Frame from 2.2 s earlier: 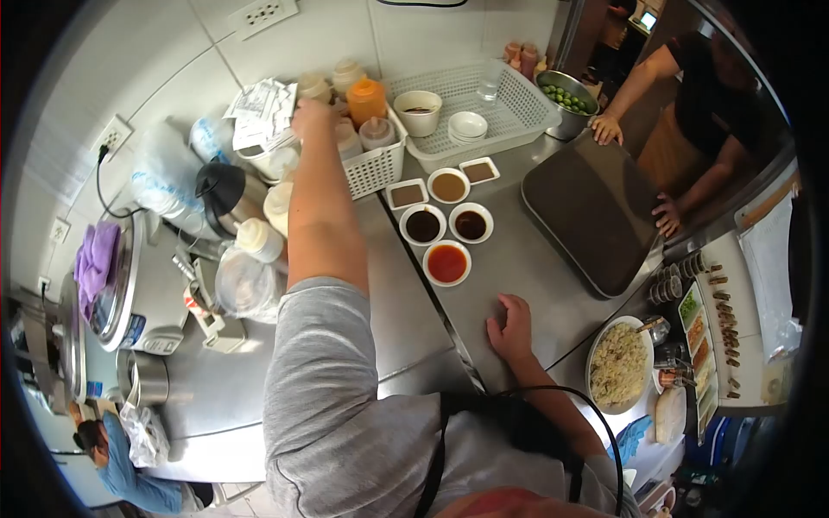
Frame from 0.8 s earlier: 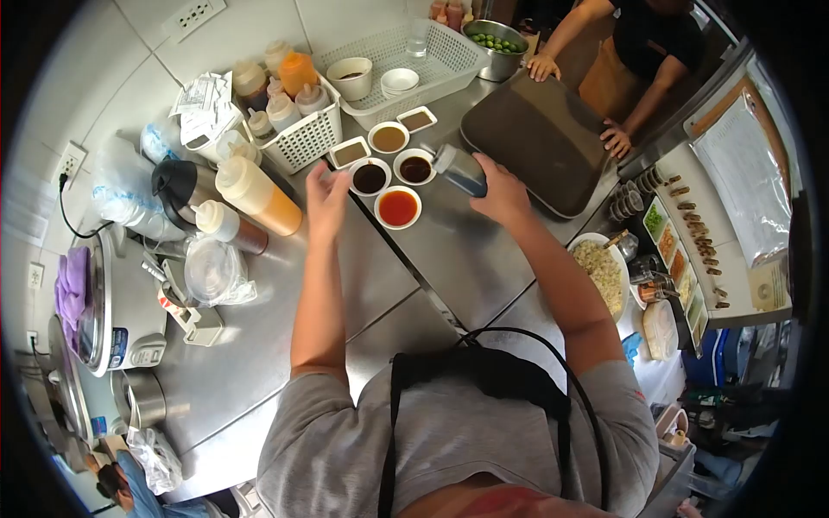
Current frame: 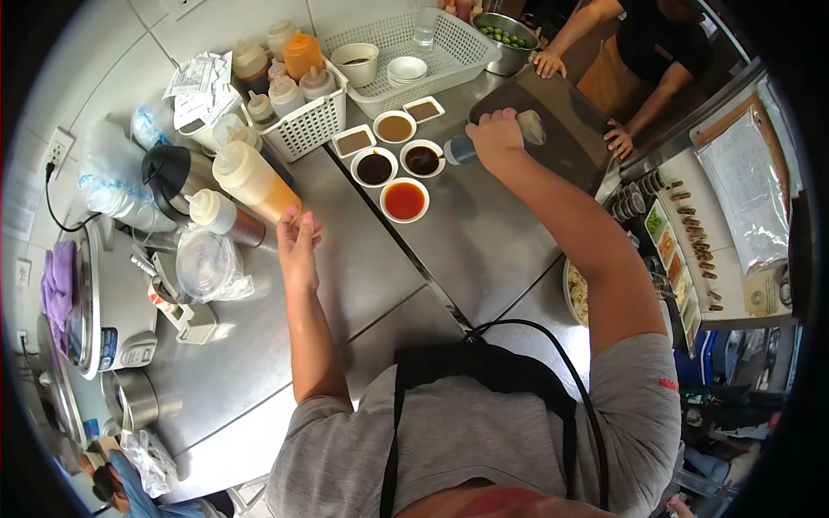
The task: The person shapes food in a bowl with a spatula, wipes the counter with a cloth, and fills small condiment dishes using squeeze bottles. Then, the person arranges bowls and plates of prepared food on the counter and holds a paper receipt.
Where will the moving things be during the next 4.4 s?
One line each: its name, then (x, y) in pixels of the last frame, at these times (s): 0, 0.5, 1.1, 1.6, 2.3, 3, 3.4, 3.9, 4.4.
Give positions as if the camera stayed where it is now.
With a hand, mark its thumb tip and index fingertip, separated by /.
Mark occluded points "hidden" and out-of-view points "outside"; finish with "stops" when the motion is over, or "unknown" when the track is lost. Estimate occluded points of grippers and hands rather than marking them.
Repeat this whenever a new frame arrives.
dark sauce squeeze bottle: (492, 139) (497, 151) (440, 125) (237, 41) (243, 69) (216, 111) hidden hidden hidden
left hand: (306, 217)/(297, 207) (344, 203)/(338, 195) (461, 111)/(429, 83) (253, 19)/(222, 24) (266, 49)/(249, 49) (394, 366)/(395, 360) (367, 415)/(360, 384) outside unknown
right hand: (486, 139)/(481, 131) (492, 151)/(488, 141) (437, 169)/(464, 108) (476, 250)/(487, 218) (474, 254)/(477, 227) (475, 255)/(485, 229) (479, 259)/(493, 234) (485, 339)/(499, 317) (502, 411)/(514, 397)

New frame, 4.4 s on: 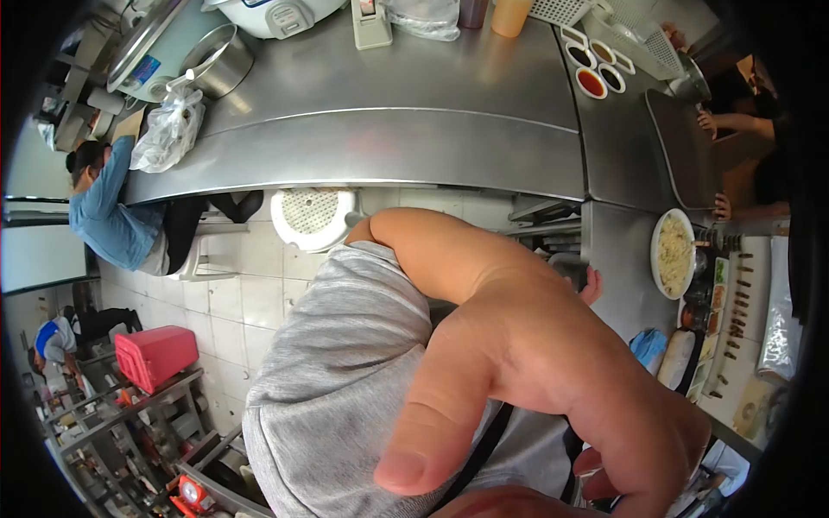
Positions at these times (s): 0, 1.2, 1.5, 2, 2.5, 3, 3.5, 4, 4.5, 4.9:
square white bowl of greens: hidden (631, 388) (631, 388) (629, 391) (637, 368) (648, 377) (644, 378) (641, 378) (639, 376) (646, 381)
small metal tongs: hidden hidden hidden hidden hidden (692, 399) (677, 423) (651, 406) (648, 404) (657, 416)
cooked garlic clove: hidden hidden hidden (592, 398) (600, 372) (609, 388) (611, 389) (614, 389) (615, 390) (627, 395)
left hand: outside (452, 34)/(469, 44) (539, 115)/(556, 123) (621, 304)/(618, 302) (629, 328)/(621, 330) (632, 348)/(629, 348) (634, 350)/(630, 348) (636, 351)/(631, 349) (637, 352)/(631, 350) (657, 359)/(660, 348)
right hand: (572, 278)/(592, 267) (481, 274)/(499, 273) (555, 384)/(557, 386) (598, 407)/(598, 411) (652, 405)/(652, 405) (685, 404)/(684, 403) (658, 430)/(657, 427) (633, 416)/(634, 414) (629, 418)/(631, 414) (635, 428)/(638, 424)

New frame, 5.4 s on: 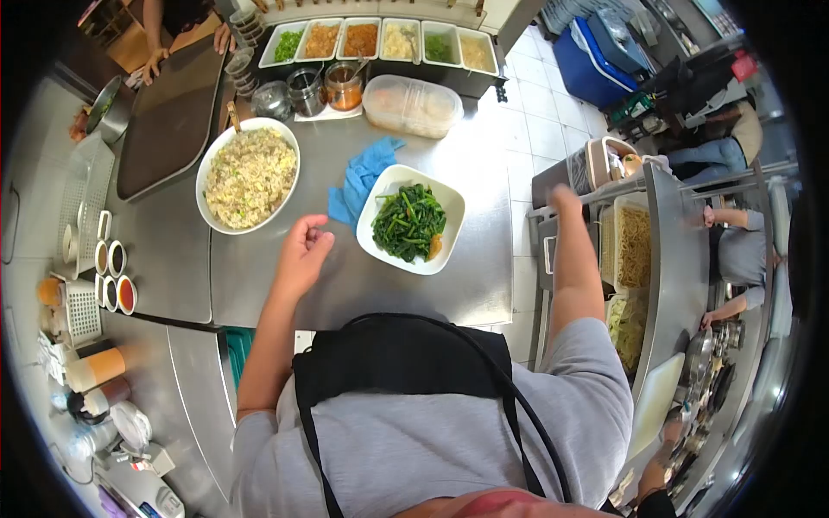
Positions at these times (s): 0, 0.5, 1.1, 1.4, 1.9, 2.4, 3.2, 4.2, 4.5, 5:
square white bowl of greens: (409, 219) (409, 219) (395, 238) (368, 258) (368, 246) (367, 244) (370, 237) (386, 235) (386, 232) (388, 226)
small metal tongs: (482, 114) (486, 55) stops
blue cloth: (361, 176) (361, 176) (359, 178) (362, 177) (342, 197) (347, 193) (344, 191) (428, 200) (367, 178) (432, 213)
cooked garlic clove: (435, 245) (435, 245) (419, 266) (389, 286) (381, 277) (377, 278) (382, 269) (415, 232) stops
left hand: (330, 236)/(325, 220) (364, 251)/(361, 235) (351, 253)/(354, 232) (323, 268)/(329, 247) (319, 241)/(334, 223) (320, 237)/(337, 218) (323, 235)/(334, 217) (333, 212)/(332, 223) (336, 199)/(334, 209) (334, 202)/(333, 212)
right hand: (551, 197)/(557, 194) (488, 65)/(495, 57) (399, 150)/(407, 159) (410, 142)/(408, 147) (376, 186)/(374, 184) (380, 193)/(374, 178) (378, 182)/(380, 174) (448, 165)/(456, 160) (402, 188)/(397, 187) (457, 219)/(445, 214)

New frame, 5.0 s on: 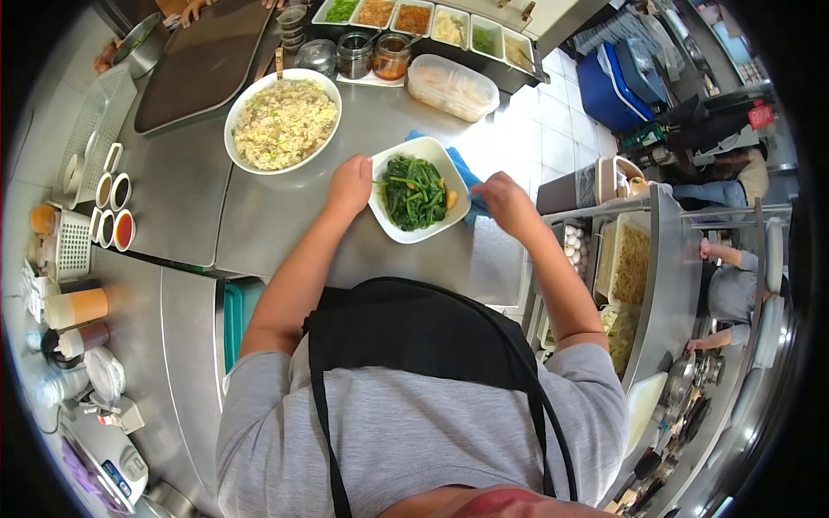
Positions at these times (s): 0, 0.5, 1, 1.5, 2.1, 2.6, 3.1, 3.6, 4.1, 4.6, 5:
square white bowl of greens: (418, 190) (421, 177) (416, 162) (406, 137) (401, 133) (388, 127) stops
blue cloth: (468, 181) (460, 194) (462, 168) (443, 180) (458, 174) (487, 146) (487, 135) (494, 158) stops
white-capped squeeze bottle of brown sauce: (83, 338) (83, 338) (83, 338) (83, 338) (83, 338) (83, 338) (83, 338) (83, 338) (80, 338) (151, 271) (286, 148)
cooked garlic clove: (451, 199) (453, 169) (445, 149) (417, 111) (421, 114) (406, 105) stops
left hand: (369, 158)/(365, 169) (371, 173)/(377, 181) (369, 164)/(373, 172) (382, 168)/(378, 170) (360, 149)/(360, 154) (339, 150)/(346, 163) (320, 224)/(324, 225) (103, 321)/(106, 330) (77, 329)/(71, 346) (162, 297)/(132, 264) (324, 154)/(326, 117)
right hand: (487, 193)/(475, 187) (469, 204)/(464, 193) (455, 202)/(446, 202) (444, 171)/(447, 166) (473, 171)/(480, 156) (511, 159)/(517, 149) (481, 154)/(493, 135) (488, 193)/(514, 181) (431, 280)/(455, 265) (473, 250)/(497, 232) (568, 237)/(584, 224)

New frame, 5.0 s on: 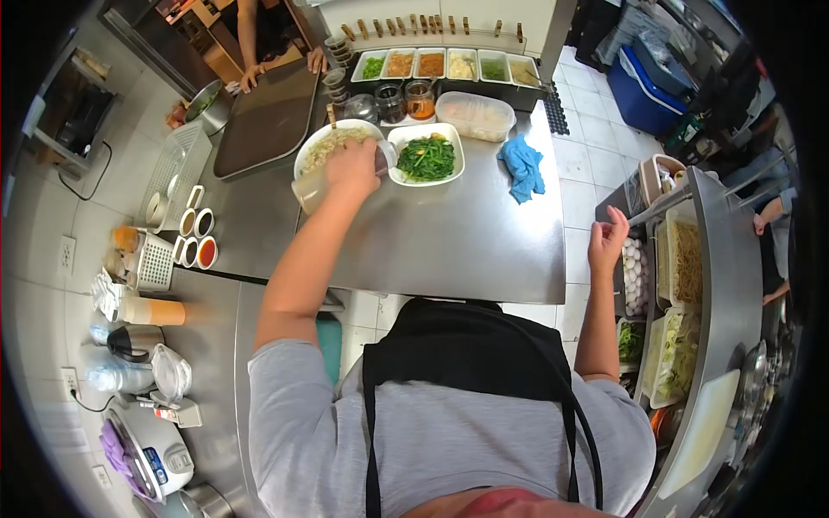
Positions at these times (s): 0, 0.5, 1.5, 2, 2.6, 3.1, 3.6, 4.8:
small metal tongs: (528, 74) (528, 74) (480, 104) (449, 126) (438, 148) (527, 76) hidden hidden
white-capped squeeze bottle of brown sauce: (342, 175) (351, 153) (317, 209) (316, 210) (316, 210) (314, 208) (301, 215) (146, 339)
cooked garlic clove: (438, 137) (438, 137) (438, 137) (428, 129) (411, 156) (410, 158) (410, 158) hidden
left hand: (371, 176)/(368, 148) (381, 155)/(376, 132) (332, 204)/(291, 203) (333, 206)/(291, 203) (334, 206)/(291, 204) (335, 206)/(292, 203) (320, 214)/(280, 215) (183, 346)/(184, 349)
right hand: (598, 224)/(609, 207) (578, 113)/(580, 99) (512, 108)/(507, 95) (476, 130)/(466, 126) (462, 152)/(455, 143) (526, 83)/(527, 74) (516, 81)/(516, 69) (277, 243)/(270, 233)

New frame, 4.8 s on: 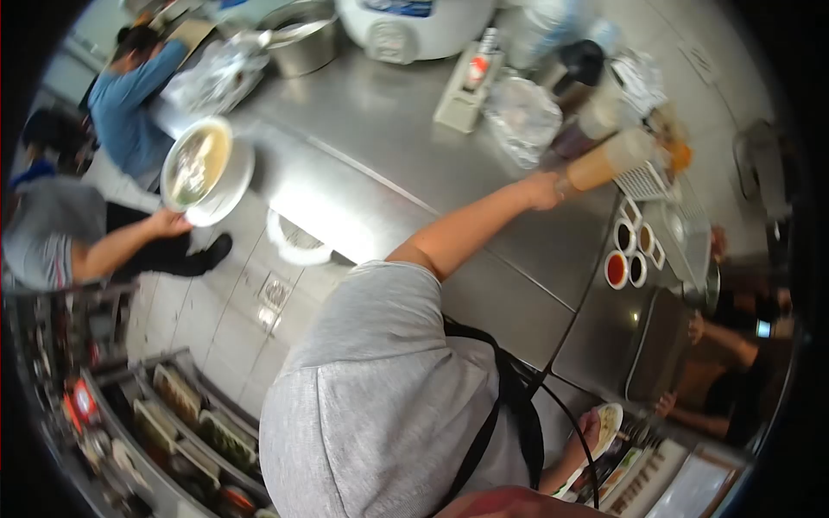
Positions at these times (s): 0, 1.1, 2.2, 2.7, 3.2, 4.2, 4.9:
white bowl of soup: (199, 164) (274, 137) (268, 136) (274, 137) (341, 155) (572, 385) (617, 354)
white underplate: (218, 181) (279, 153) (274, 153) (280, 157) (341, 171) (553, 378) (599, 350)
left hand: (563, 202)/(552, 184) (225, 111)/(235, 120) (201, 130)/(233, 128) (198, 127)/(234, 127) (260, 99)/(307, 112) (607, 341)/(594, 353) (647, 308)/(633, 322)
right hand: (584, 420)/(594, 410) (337, 166)/(347, 154) (303, 114)/(310, 114) (311, 121)/(317, 117) (392, 171)/(401, 158) (576, 427)/(580, 419) (627, 391)/(625, 383)

